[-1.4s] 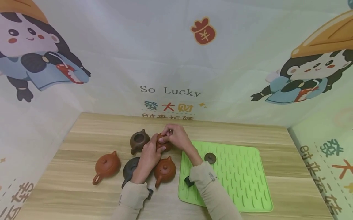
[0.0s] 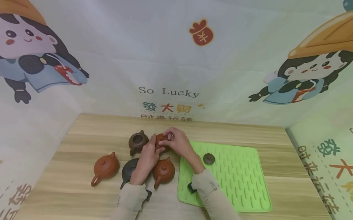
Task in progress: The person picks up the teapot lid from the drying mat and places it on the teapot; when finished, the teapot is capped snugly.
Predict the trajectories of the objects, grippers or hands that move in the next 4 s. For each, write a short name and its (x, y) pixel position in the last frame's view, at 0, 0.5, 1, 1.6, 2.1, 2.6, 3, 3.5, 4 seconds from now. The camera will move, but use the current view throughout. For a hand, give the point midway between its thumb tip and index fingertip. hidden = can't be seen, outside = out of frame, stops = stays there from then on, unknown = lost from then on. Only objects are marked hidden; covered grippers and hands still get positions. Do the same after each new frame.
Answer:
dark brown teapot lid: (209, 159) (209, 159) (209, 159) (207, 159) (206, 156) (202, 153) (197, 151) (187, 149) (174, 148)
left hand: (158, 139) (148, 130) (136, 136) stops
right hand: (160, 137) (207, 150) (203, 154) (200, 154) (199, 152) (195, 150) (191, 147) (181, 146) (169, 144)

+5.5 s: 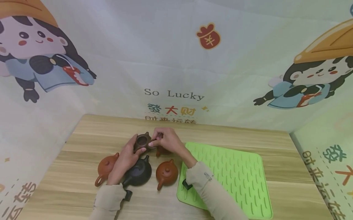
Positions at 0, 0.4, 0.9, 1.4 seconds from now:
dark brown teapot lid: (152, 144) (147, 142) (144, 142) (143, 142)
right hand: (149, 140) (145, 139) (141, 138) (139, 137)

